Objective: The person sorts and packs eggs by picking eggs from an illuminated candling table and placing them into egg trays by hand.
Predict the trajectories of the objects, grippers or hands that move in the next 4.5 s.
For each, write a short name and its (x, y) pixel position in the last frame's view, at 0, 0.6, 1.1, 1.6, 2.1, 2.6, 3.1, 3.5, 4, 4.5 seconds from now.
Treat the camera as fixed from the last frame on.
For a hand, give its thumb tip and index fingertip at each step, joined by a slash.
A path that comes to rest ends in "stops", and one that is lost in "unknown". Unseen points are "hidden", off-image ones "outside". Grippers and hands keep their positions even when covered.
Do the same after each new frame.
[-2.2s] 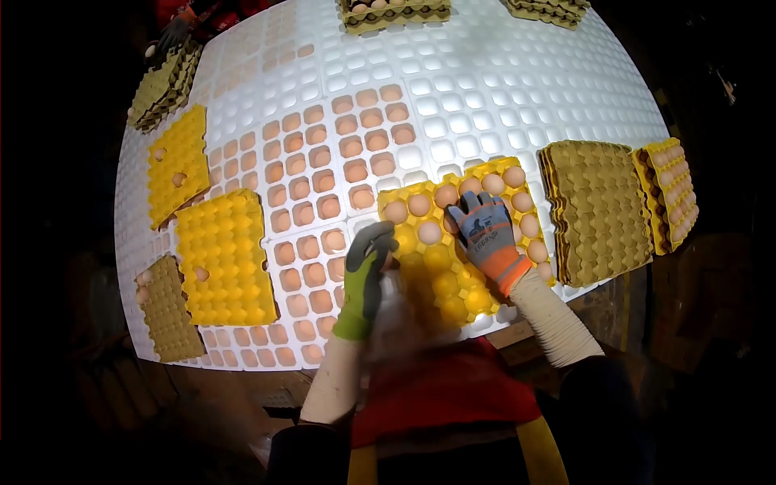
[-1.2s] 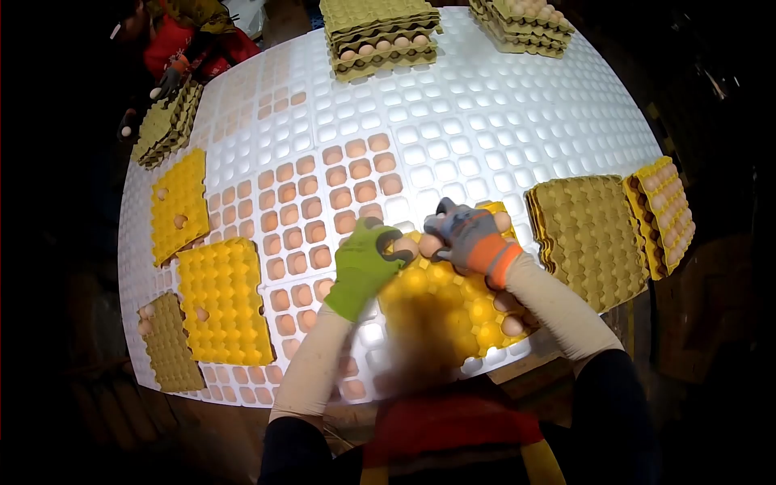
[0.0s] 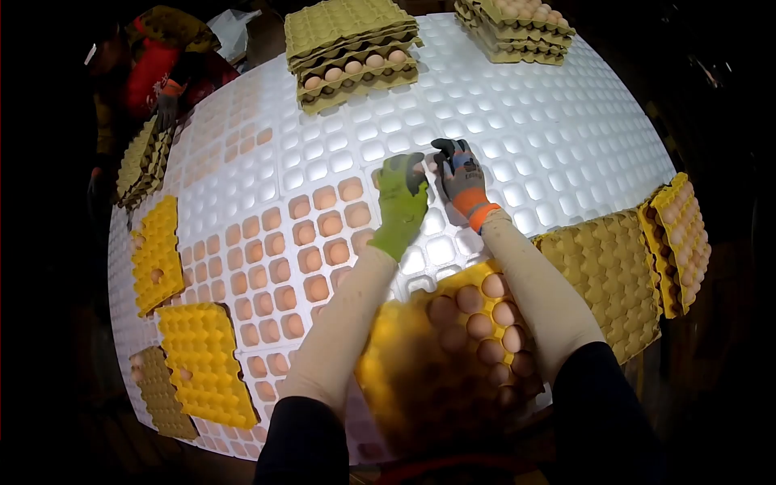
handful of brown eggs: (418, 170) (388, 191) stops
handful of brown eggs: (436, 162) (429, 178) stops
handful of brown eggs: hidden (447, 320) (454, 333) (477, 327) (440, 332) (406, 245) (433, 229) (407, 246) stops
handful of brown eggs: hidden (474, 306) (500, 293) (547, 296) (556, 302) (511, 310) (463, 213) (458, 243) stops
handful of brown eggs: hidden hidden hidden hidden hidden hidden hidden hidden (506, 384) (514, 398)
handful of brown eggs: hidden hidden hidden hidden hidden hidden hidden (507, 349) (516, 345) (577, 358)
left hand: (419, 179)/(421, 158) (446, 318)/(448, 295) (459, 351)/(453, 332) (482, 342)/(479, 323) (446, 351)/(444, 329) (413, 249)/(410, 230) (450, 250)/(451, 225) (389, 305)/(377, 279) (500, 353)/(504, 340) (519, 386)/(515, 369)
right hand: (438, 162)/(440, 146) (479, 314)/(474, 292) (508, 300)/(495, 277) (525, 306)/(512, 282) (559, 295)/(532, 252) (508, 318)/(508, 292) (452, 204)/(450, 199) (454, 221)/(451, 206) (522, 351)/(521, 330) (576, 363)/(560, 337)

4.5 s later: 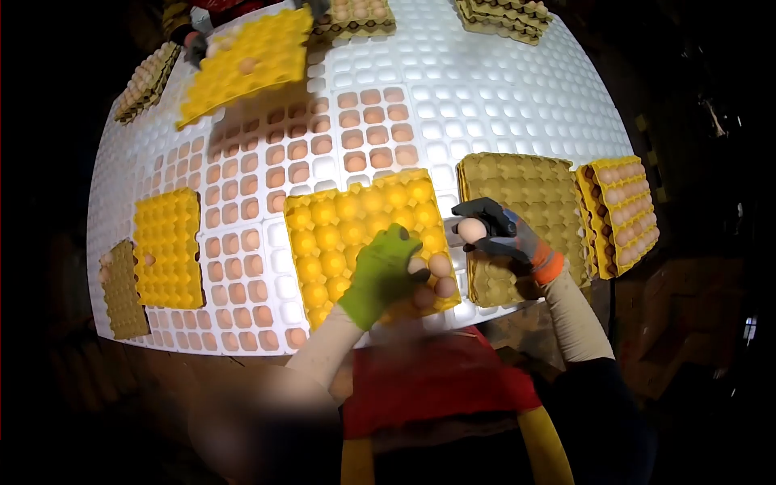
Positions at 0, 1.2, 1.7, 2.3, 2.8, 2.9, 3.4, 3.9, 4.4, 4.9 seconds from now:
yellow egg tray: (370, 249) (370, 249) (370, 249) (370, 249) (370, 249) (370, 249) (443, 219) (528, 229) (539, 226) (539, 220)
stack of olive cardboard egg trays: (524, 224) (524, 224) (524, 224) (524, 224) (524, 224) (524, 224) (524, 224) (524, 224) (526, 244) (525, 230)
handful of brown eggs: (417, 267) (281, 303) (279, 320) (265, 342) (264, 187) (276, 175) (304, 173) (325, 188) hidden hidden
handful of brown eggs: (472, 230) (444, 289) (313, 279) (282, 193) (323, 157) (353, 158) (354, 162) (354, 162) hidden hidden
left hand: (423, 259)/(421, 243) (293, 309)/(276, 295) (288, 317)/(277, 306) (257, 340)/(260, 325) (274, 190)/(272, 173) (288, 184)/(285, 166) (316, 185)/(316, 160) (403, 220)/(406, 199) (512, 269)/(505, 224) (515, 248)/(488, 215)
right hand: (473, 240)/(461, 217) (453, 303)/(451, 285) (316, 297)/(308, 274) (261, 202)/(260, 196) (317, 163)/(317, 144) (348, 163)/(347, 143) (522, 200)/(539, 144) (568, 236)/(590, 232) (567, 235)/(576, 222) (571, 234)/(573, 223)

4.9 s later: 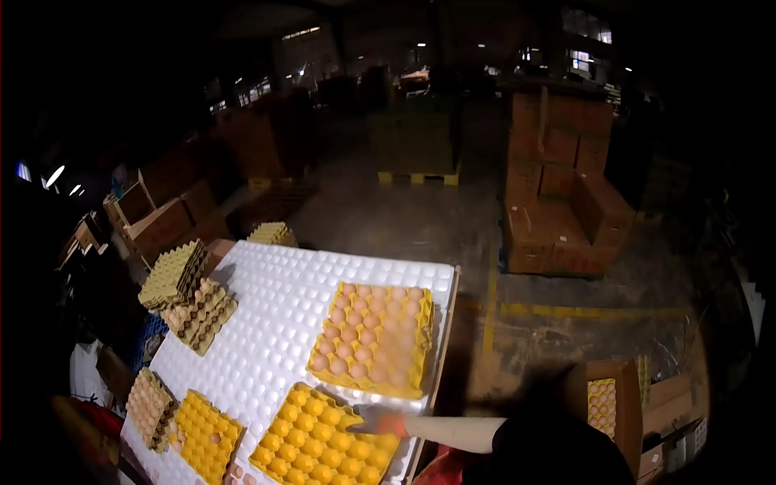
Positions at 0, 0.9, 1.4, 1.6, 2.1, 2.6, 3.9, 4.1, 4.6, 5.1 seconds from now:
yellow egg tray: (325, 443) (319, 237) (322, 260) (326, 269) stops
stack of olive cardboard egg trays: (330, 455) (331, 251) (348, 287) (354, 293) (344, 288) stops
yellow egg tray: (372, 337) (372, 337) (372, 337) (372, 337) (369, 336) (345, 378) (325, 452) stops
handful of brown eggs: hidden hidden hidden hidden hidden hidden (360, 478) (335, 452) (324, 481) outside
left hand: (320, 484)/(295, 480) (281, 257)/(286, 258) (286, 306)/(278, 304) (300, 389)/(290, 384) (375, 368)/(353, 378) (342, 423)/(325, 430) outside outside outside outside
right hand: (347, 425)/(354, 404) (357, 219)/(356, 217) (350, 239)/(349, 239) (358, 245)/(358, 248) (381, 290)/(379, 295) (375, 327)/(357, 321) (370, 481)/(348, 475) (338, 466)/(321, 457) outside/(312, 478) outside

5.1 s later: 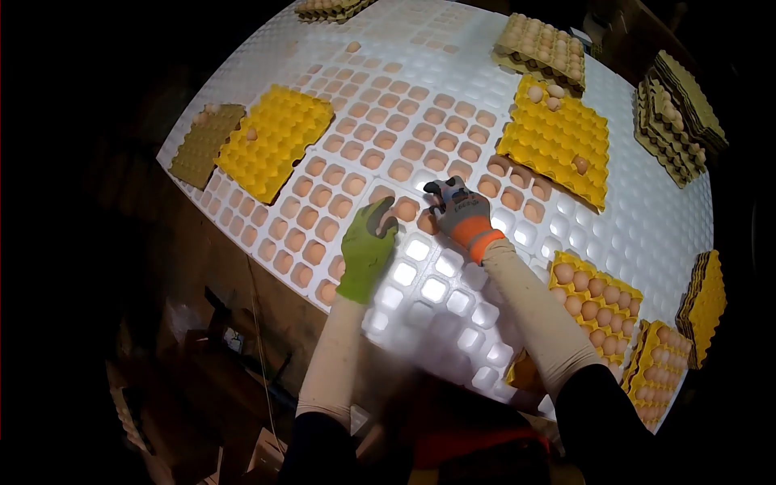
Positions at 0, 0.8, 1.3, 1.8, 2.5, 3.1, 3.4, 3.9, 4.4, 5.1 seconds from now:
handful of brown eggs: (384, 212) (411, 225) (411, 225) (411, 225) hidden hidden hidden hidden hidden hidden
handful of brown eggs: (432, 209) (431, 236) (431, 236) (431, 236) hidden hidden hidden hidden hidden hidden
handful of brown eggs: hidden hidden (572, 327) (562, 283) (358, 279) (352, 308) (384, 297) hidden hidden hidden
handful of brown eggs: hidden hidden (605, 345) (616, 321) (444, 294) (390, 298) (420, 314) (420, 314) hidden hidden
handful of brown eggs: hidden hidden hidden hidden hidden hidden hidden (597, 377) (619, 335) (559, 311)
handful of brown eggs: hidden hidden hidden hidden hidden hidden hidden (608, 397) (612, 398) (619, 353)
left hand: (398, 222)/(392, 203) (391, 267)/(395, 244) (563, 329)/(566, 311) (558, 287)/(554, 267) (378, 291)/(362, 272) (370, 319)/(364, 298) (412, 321)/(407, 300) (590, 378)/(601, 368) (607, 352)/(619, 340) (561, 314)/(558, 287)
right hand: (432, 206)/(433, 190) (528, 311)/(532, 293) (604, 359)/(612, 334) (625, 331)/(624, 309) (448, 307)/(453, 283) (402, 310)/(397, 294) (496, 335)/(498, 316) (593, 406)/(611, 385) (605, 400)/(614, 381) (610, 370)/(607, 365)

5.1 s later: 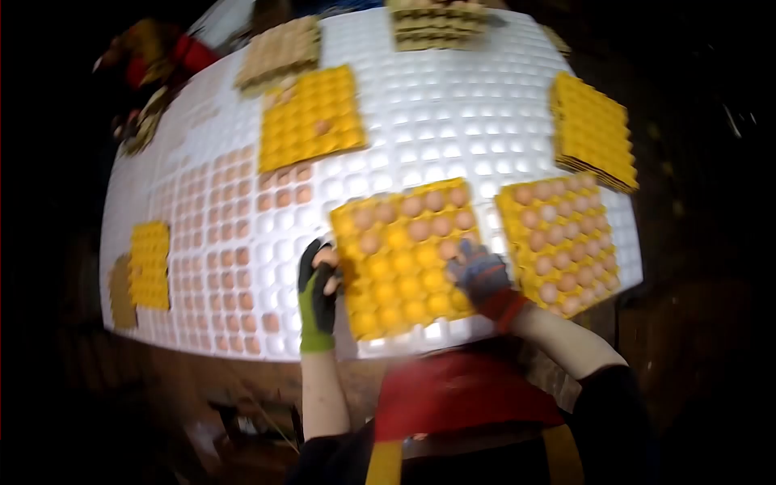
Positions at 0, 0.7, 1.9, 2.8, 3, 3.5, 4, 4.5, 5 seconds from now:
handful of brown eggs: (326, 263) (254, 254) (261, 250) hidden hidden hidden hidden hidden hidden
handful of brown eggs: (452, 252) (294, 246) (272, 220) hidden hidden hidden hidden hidden hidden
handful of brown eggs: hidden hidden (328, 217) (410, 206) (436, 221) (316, 273) (225, 336) (240, 335) (266, 332)
handful of brown eggs: hidden hidden (377, 211) (435, 198) (464, 176) (402, 213) (260, 284) (260, 309) (282, 310)
left hand: (326, 265)/(320, 244) (258, 257)/(248, 250) (359, 235)/(354, 198) (412, 224)/(408, 194) (443, 218)/(438, 209) (358, 262)/(345, 250) (256, 325)/(246, 315) (283, 339)/(267, 326) (398, 279)/(398, 255)
right hand: (460, 273)/(455, 270) (301, 257)/(300, 235) (391, 223)/(388, 199) (443, 205)/(437, 192) (468, 183)/(464, 170) (419, 204)/(411, 198) (272, 291)/(263, 275) (270, 316)/(263, 296) (487, 300)/(487, 283)

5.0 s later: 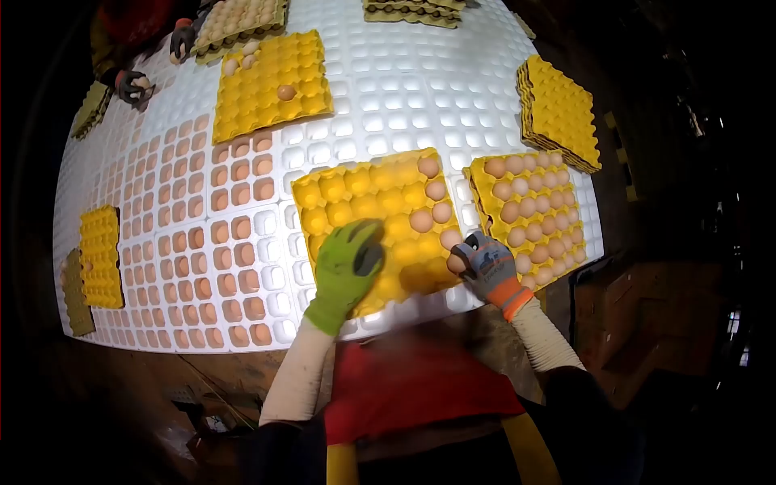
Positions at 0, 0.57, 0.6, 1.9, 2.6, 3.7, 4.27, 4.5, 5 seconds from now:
yellow egg tray: (378, 230) (378, 230) (378, 230) (378, 230) (378, 230) (573, 92) (583, 113) (584, 119) (584, 119)
handful of brown eggs: (429, 217) (456, 207) (450, 197) (243, 289) (241, 340) hidden hidden hidden hidden
handful of brown eggs: (457, 259) (489, 227) (498, 220) (261, 223) (261, 253) hidden hidden hidden hidden
left hand: (377, 251)/(378, 225) (452, 220)/(448, 207) (452, 222)/(447, 210) (267, 296)/(251, 281) (231, 341)/(222, 328) (493, 28)/outside (510, 268)/(512, 250) (535, 286)/(539, 274) (550, 275)/(551, 249)
right hand: (463, 271)/(462, 254) (485, 238)/(483, 216) (496, 232)/(490, 212) (270, 224)/(265, 218) (272, 343)/(256, 333) (600, 156)/(604, 149) (578, 160)/(578, 153) (552, 270)/(552, 260) (554, 266)/(554, 246)

